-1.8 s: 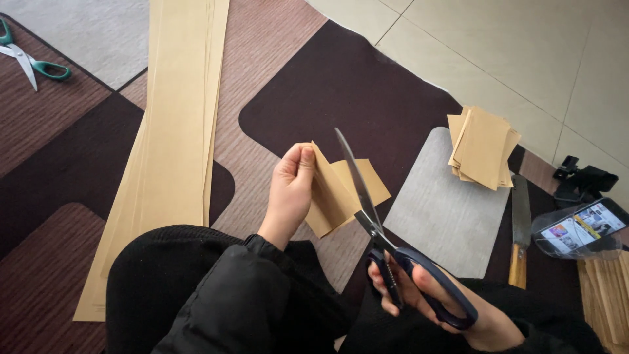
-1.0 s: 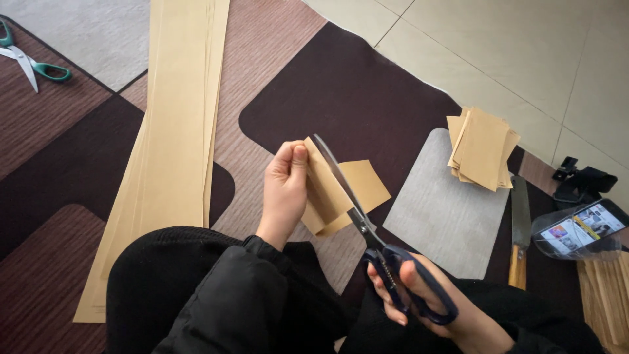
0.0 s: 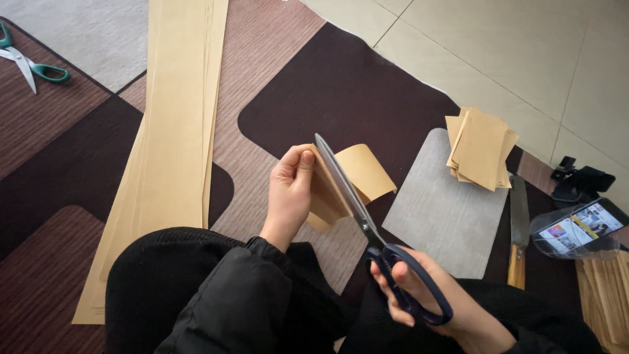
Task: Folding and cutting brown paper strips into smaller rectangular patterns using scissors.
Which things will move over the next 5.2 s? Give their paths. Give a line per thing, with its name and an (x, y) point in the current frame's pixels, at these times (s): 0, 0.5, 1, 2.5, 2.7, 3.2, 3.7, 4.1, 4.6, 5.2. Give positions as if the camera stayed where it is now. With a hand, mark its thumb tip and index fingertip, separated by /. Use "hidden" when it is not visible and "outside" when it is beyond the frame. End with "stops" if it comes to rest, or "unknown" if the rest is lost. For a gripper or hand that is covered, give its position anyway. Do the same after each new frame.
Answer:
large navy-handled scissors: (371, 234) (433, 198) (531, 224) stops
folded brown paper piece: (332, 192) (332, 191) (377, 182) (346, 176) (366, 181) (376, 189) (384, 213) (385, 222) stops
small brown paper rectangle: hidden hidden (339, 202) (495, 141) stops
left hand: (309, 154)/(323, 153) (296, 151)/(310, 150) (301, 166)/(308, 165) (333, 175)/(329, 184) (348, 191)/(347, 195) (355, 194)/(338, 165) (361, 211)/(362, 197) (360, 221)/(376, 198) (374, 207)/(376, 197) (373, 208)/(374, 196)
right hand: (401, 258)/(375, 273) (438, 219)/(448, 218) (369, 229)/(371, 217) (431, 172)/(418, 182) (412, 185)/(387, 213) (404, 199)/(402, 185) (419, 183)/(426, 164) (403, 194)/(400, 189) stops

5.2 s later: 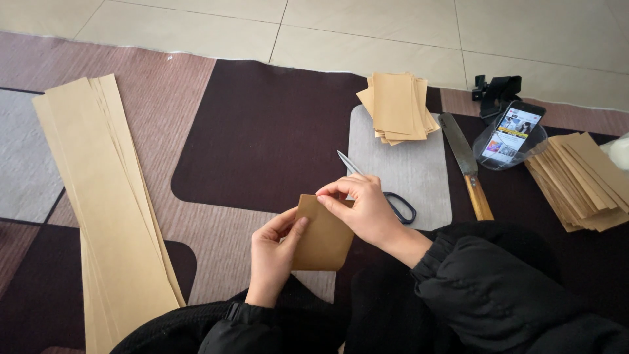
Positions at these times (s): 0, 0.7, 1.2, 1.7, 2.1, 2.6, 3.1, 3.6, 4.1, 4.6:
large navy-handled scissors: (393, 201) (393, 201) (393, 201) (393, 201) (393, 201) (393, 201) (393, 201) (366, 194) (295, 231) (301, 266)
folded brown paper piece: (321, 234) (321, 236) (321, 199) (292, 212) (320, 248) (328, 220) (291, 215) (270, 232) (246, 235) (232, 240)
left hand: (305, 225)/(303, 211) (305, 228)/(305, 212) (284, 219)/(287, 223) (236, 209)/(241, 209) (297, 219)/(289, 223) (298, 216)/(287, 226) (256, 209)/(267, 205) (233, 212)/(241, 198) (199, 215)/(212, 207) (182, 225)/(198, 213)
right hand: (322, 200)/(319, 200) (321, 205)/(323, 207) (355, 159)/(353, 160) (342, 184)/(338, 188) (310, 209)/(307, 204) (325, 177)/(330, 188) (337, 166)/(330, 180) (378, 216)/(388, 206) (328, 240)/(322, 242) (354, 268)/(341, 286)

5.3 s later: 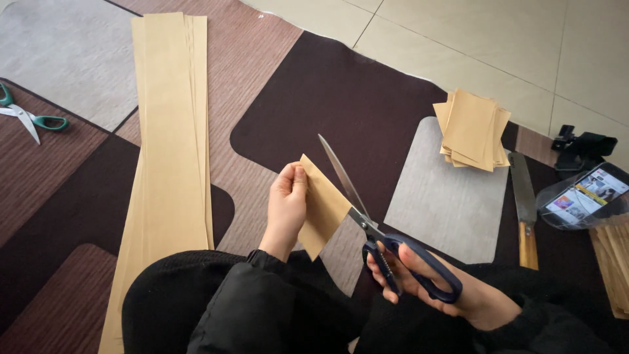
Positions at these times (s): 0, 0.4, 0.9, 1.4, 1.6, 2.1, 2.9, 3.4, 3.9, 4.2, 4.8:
large navy-handled scissors: (371, 229) (365, 235) (366, 234) (388, 198) (389, 188) (394, 212) stops
folded brown paper piece: (322, 206) (316, 199) (318, 197) (322, 198) (319, 192) (326, 195) (476, 93) (476, 123) (505, 124) stops
long brown paper strip: hidden hidden hidden hidden hidden hidden hidden hidden (179, 140) (174, 141) (205, 125)
left hand: (299, 170)/(313, 171) (294, 168)/(309, 167) (298, 168)/(309, 168) (296, 169)/(306, 166) (285, 166)/(293, 161) (289, 175)/(289, 171) (293, 180)/(297, 172) (269, 167)/(268, 160) (172, 208)/(147, 212) (164, 219)/(145, 219) (212, 170)/(210, 162)
right hand: (404, 246)/(375, 256) (400, 245)/(376, 273) (390, 246)/(371, 270) (401, 213)/(389, 229) (392, 222)/(398, 207) (371, 217)/(368, 213) (498, 139)/(495, 137) (496, 146)/(491, 154) (432, 154)/(429, 149) (402, 174)/(397, 168) (383, 181)/(378, 175)

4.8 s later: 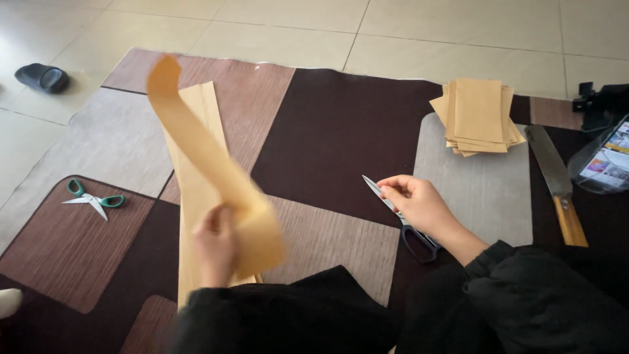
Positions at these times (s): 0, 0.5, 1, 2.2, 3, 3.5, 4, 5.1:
long brown paper strip: (218, 177) (372, 171) (379, 192) (367, 204) (374, 230) (379, 234) (379, 235) (427, 194)
left hand: (228, 215)/(227, 208) (363, 245)/(365, 237) (362, 251)/(359, 243) (354, 243)/(321, 188) (352, 220)/(354, 205) (356, 223)/(360, 208) (358, 223)/(361, 206) (346, 243)/(343, 242)
right hand: (384, 190)/(380, 185) (402, 165)/(394, 180) (409, 165)/(404, 156) (403, 166)/(396, 176) (391, 175)/(397, 150) (395, 173)/(396, 171) (395, 173)/(400, 175) (524, 115)/(525, 111)

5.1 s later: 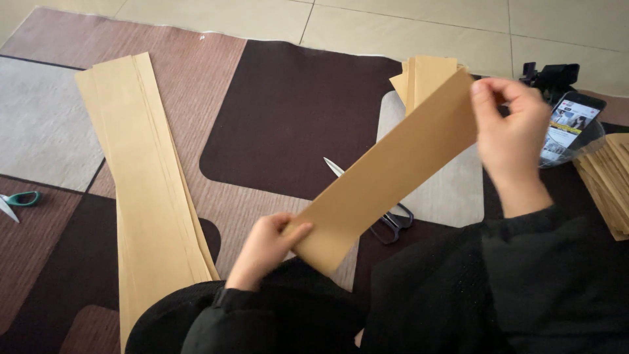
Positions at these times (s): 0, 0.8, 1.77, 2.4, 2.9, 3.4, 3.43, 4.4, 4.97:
large navy-handled scissors: (381, 213) (381, 213) (381, 213) (381, 213) (381, 213) (381, 213) (381, 213) (381, 213) (356, 199)
long brown paper strip: (385, 172) (331, 168) (344, 160) (340, 162) (338, 161) (337, 145) (334, 144) (299, 203) (282, 207)
left hand: (307, 227)/(304, 227) (206, 189)/(224, 203) (231, 193)/(241, 192) (257, 187)/(263, 187) (257, 183)/(264, 182) (231, 188)/(232, 182) (226, 189)/(226, 183) (295, 200)/(290, 197) (254, 189)/(264, 192)
right hand: (476, 90)/(477, 87) (441, 110)/(441, 111) (450, 103)/(447, 108) unknown

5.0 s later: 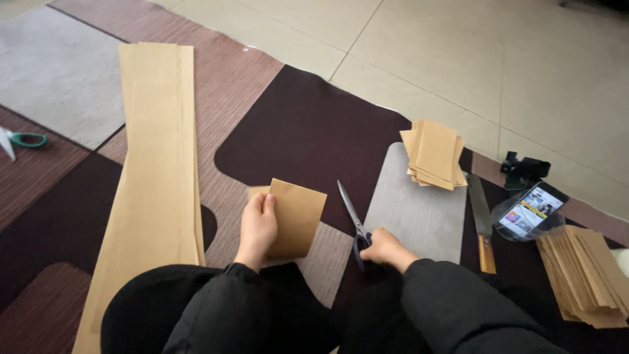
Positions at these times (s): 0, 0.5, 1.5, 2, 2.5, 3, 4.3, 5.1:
large navy-handled scissors: (360, 230) (349, 236) (344, 237) (345, 237) (343, 238) (342, 228) (337, 231) (342, 226)
long brown paper strip: (292, 219) (267, 203) (266, 200) (266, 200) (269, 200) (297, 205) stops
left hand: (271, 196)/(278, 201) (241, 179)/(252, 182) (238, 173)/(248, 172) (237, 174)/(247, 172) (243, 172)/(252, 171) (279, 175)/(290, 184) (275, 172)/(286, 180) (279, 175)/(290, 182)
right hand: (356, 260)/(376, 247) (386, 254)/(349, 254) (383, 250)/(341, 264) (383, 250)/(341, 262) (382, 250)/(342, 265) (379, 242)/(336, 259) (373, 248)/(341, 265) (366, 241)/(347, 258)

